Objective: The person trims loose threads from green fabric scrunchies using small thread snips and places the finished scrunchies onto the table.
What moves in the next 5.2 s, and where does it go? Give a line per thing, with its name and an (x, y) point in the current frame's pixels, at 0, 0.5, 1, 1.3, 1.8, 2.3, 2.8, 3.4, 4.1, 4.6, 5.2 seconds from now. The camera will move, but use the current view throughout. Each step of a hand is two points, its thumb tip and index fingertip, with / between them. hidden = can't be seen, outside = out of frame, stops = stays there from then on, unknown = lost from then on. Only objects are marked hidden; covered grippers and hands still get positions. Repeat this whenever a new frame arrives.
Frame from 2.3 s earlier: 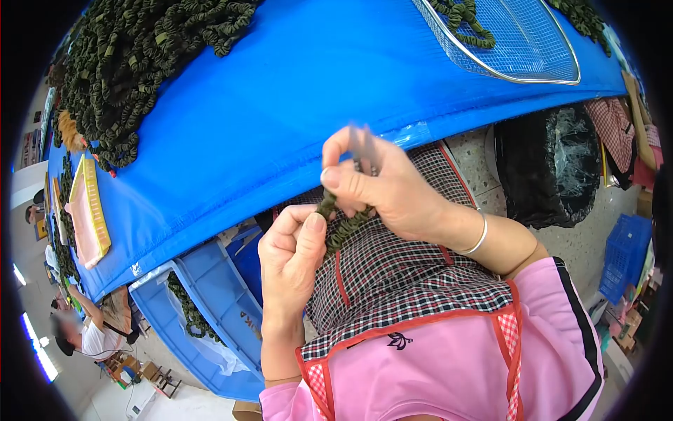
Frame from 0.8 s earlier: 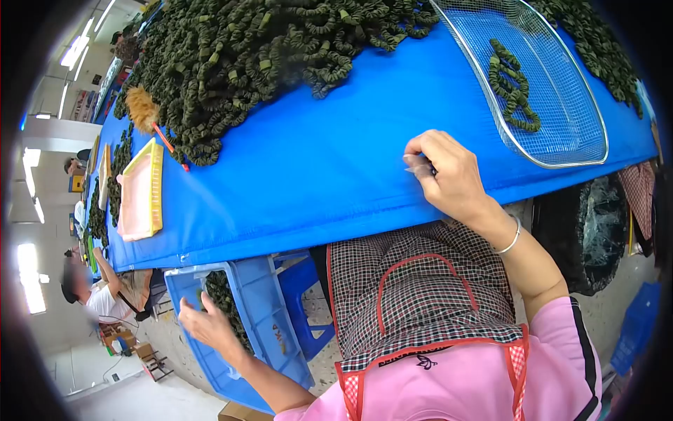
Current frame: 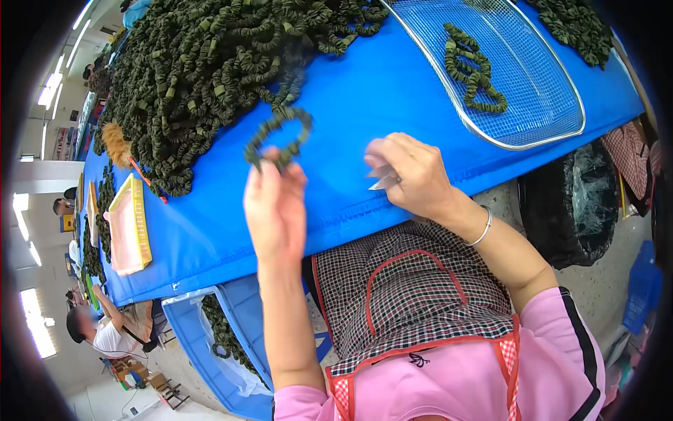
metal thread snips: (386, 178) (372, 236) (385, 242) (405, 230) (404, 237) (403, 225) (384, 234) (385, 240) (386, 234) (381, 246) (371, 267)
green fabric scrunchie: (279, 138) (359, 258) (359, 266) (361, 267) (355, 271) (361, 266) (358, 267) (365, 271) (362, 269) (361, 275) (339, 285)
left hand: (263, 165)/(272, 149) (344, 258)/(339, 242) (332, 265)/(327, 260) (332, 275)/(325, 258) (347, 273)/(343, 264) (338, 269)/(341, 268) (341, 259)/(343, 250) (357, 264)/(357, 251) (350, 257)/(358, 258) (334, 263)/(342, 260) (351, 284)/(340, 269)
right hand: (375, 163)/(377, 154) (352, 260)/(344, 236) (359, 269)/(351, 250) (373, 261)/(374, 246) (371, 269)/(375, 252) (370, 258)/(376, 242) (359, 256)/(357, 243) (361, 263)/(369, 258) (367, 244)/(358, 248) (359, 256)/(353, 253) (345, 274)/(347, 266)

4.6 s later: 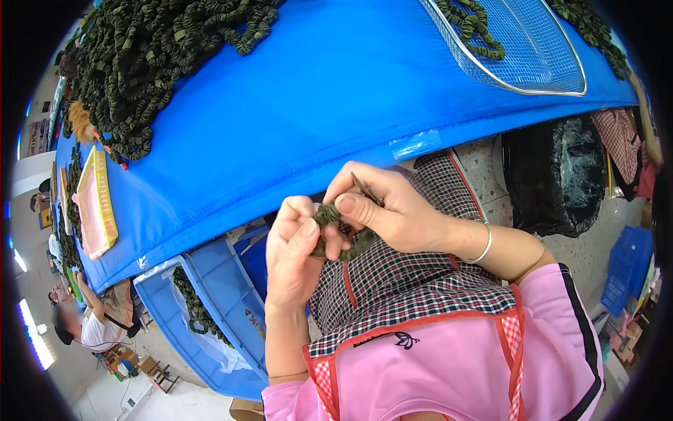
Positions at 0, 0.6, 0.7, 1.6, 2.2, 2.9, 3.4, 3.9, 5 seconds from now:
metal thread snips: (366, 192) (354, 219) (319, 201) (361, 108) (365, 185) (390, 169) (404, 190) (384, 202) (358, 236)
green fabric scrunchie: (341, 230) (313, 244) (270, 232) hidden hidden hidden hidden hidden hidden
green fabric scrunchie: hidden hidden hidden (249, 33) (334, 216) (360, 220) (343, 235) (338, 237) (329, 193)
left hand: (305, 215)/(316, 212) (328, 243)/(314, 224) (259, 244)/(250, 239) (242, 44)/(250, 54) (301, 195)/(299, 170) (331, 219)/(336, 192) (350, 240)/(332, 218) (322, 242)/(298, 234) (308, 203)/(292, 193)
right hand: (338, 205)/(330, 203) (321, 229)/(323, 219) (296, 207)/(291, 197) (360, 95)/(360, 86) (332, 189)/(336, 191) (354, 176)/(354, 181) (368, 199)/(364, 189) (351, 238)/(351, 230) (353, 215)/(353, 198)

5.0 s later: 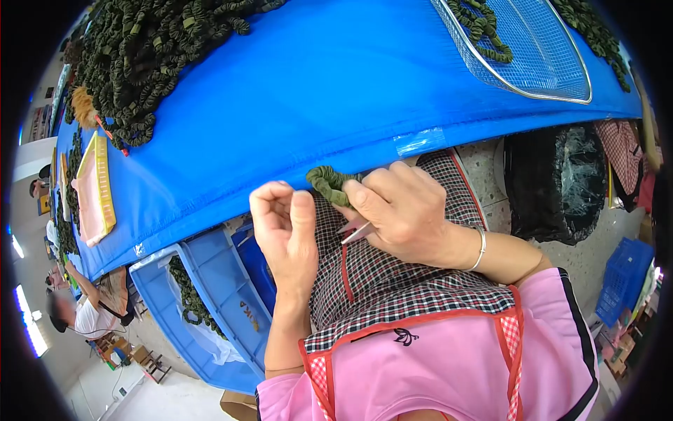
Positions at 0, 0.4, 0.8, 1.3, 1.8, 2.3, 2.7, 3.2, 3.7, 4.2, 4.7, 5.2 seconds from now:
metal thread snips: (359, 228) (366, 255) (377, 157) (378, 154) (380, 150) (321, 146) (353, 108) (349, 108) (372, 109) (386, 166) (397, 146) (388, 161)
green fabric scrunchie: (331, 184) (327, 192) (346, 207) (353, 211) (349, 215) (195, 233) hidden hidden hidden hidden hidden hidden
green fabric scrunchie: hidden hidden hidden hidden hidden hidden hidden (157, 73) (313, 144) (338, 172) (348, 197) (348, 202)
left hand: (310, 193)/(294, 182) (307, 198)/(303, 180) (315, 205)/(322, 186) (333, 204)/(332, 208) (319, 207)/(341, 215) (180, 245)/(181, 240) (135, 241)/(122, 244) (162, 76)/(164, 81) (282, 180)/(306, 174) (284, 181)/(292, 176) (317, 190)/(321, 191) (325, 196)/(325, 180)
right hand: (354, 207)/(355, 190) (342, 221)/(338, 189) (336, 169)/(346, 180) (343, 170)/(352, 184) (343, 162)/(353, 180) (299, 147)/(304, 139) (344, 84)/(341, 71) (345, 83)/(348, 72) (341, 119)/(338, 130) (350, 177)/(344, 171) (357, 162)/(351, 166) (352, 175)/(353, 167)

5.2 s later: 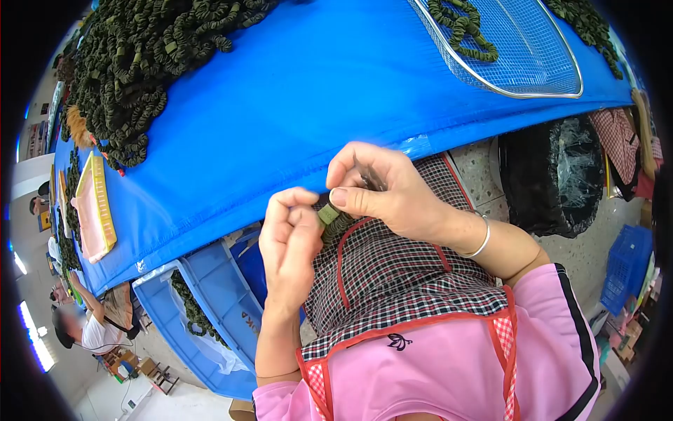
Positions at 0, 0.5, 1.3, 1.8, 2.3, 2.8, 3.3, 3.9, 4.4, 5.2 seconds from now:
metal thread snips: (369, 177) (382, 173) (403, 155) (384, 140) (383, 135) (347, 150) (346, 154) (350, 185) (433, 191) (297, 75)
green fabric scrunchie: (332, 219) (336, 226) (344, 213) (341, 196) (337, 188) (304, 210) (307, 213) (324, 205) (334, 265) (182, 341)
left hand: (310, 213)/(310, 197) (345, 224)/(337, 211) (318, 227)/(318, 230) (310, 216)/(330, 223) (314, 213)/(334, 217) (262, 187)/(315, 199) (294, 194)/(325, 200) (296, 202)/(317, 214) (305, 294)/(298, 285) (190, 330)/(189, 332)
right hand: (334, 193)/(335, 185) (352, 186)/(370, 180) (363, 165)/(365, 192) (340, 150)/(355, 175) (333, 141)/(346, 165) (297, 167)/(311, 187) (300, 175)/(309, 191) (313, 214)/(317, 204) (365, 242)/(373, 237) (284, 121)/(259, 82)

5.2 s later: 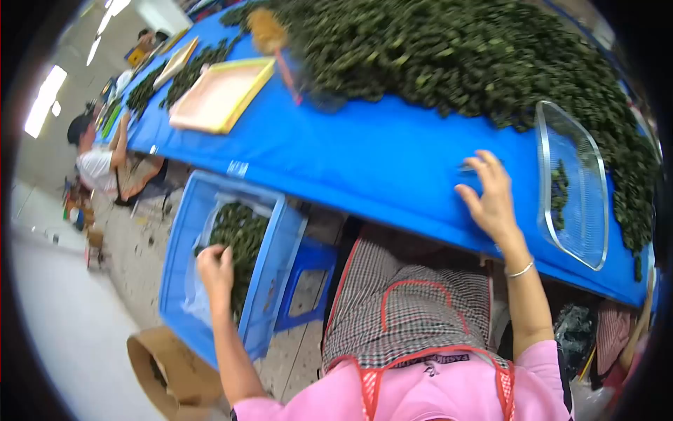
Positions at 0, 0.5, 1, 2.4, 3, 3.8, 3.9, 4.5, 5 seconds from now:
metal thread snips: (469, 168) (474, 165) (478, 162) (478, 162) (478, 162) (478, 162) (478, 162) (478, 162) (459, 207)
left hand: (224, 251)/(219, 251) (545, 330)/(548, 302) (589, 317)/(588, 296) (362, 178)/(359, 163) (427, 165)/(423, 151) (440, 162)/(436, 147) (442, 162)/(438, 146) (476, 183)/(474, 140) unknown

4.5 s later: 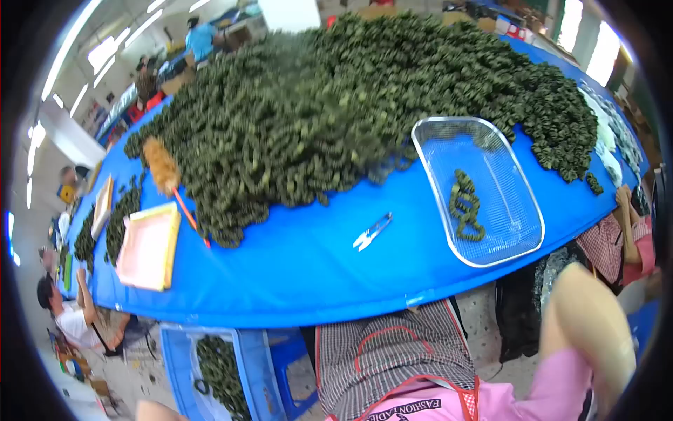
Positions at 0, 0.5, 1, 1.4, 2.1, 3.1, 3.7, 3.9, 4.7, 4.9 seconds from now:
metal thread snips: (373, 232) (387, 258) (394, 271) (408, 269) (405, 314) (424, 308) (422, 317) (422, 318) (408, 340) (405, 342)
green fabric scrunchie: hidden hidden (322, 177) (367, 247) (383, 313) (386, 322) (382, 328) (380, 328) (378, 333) (379, 334)

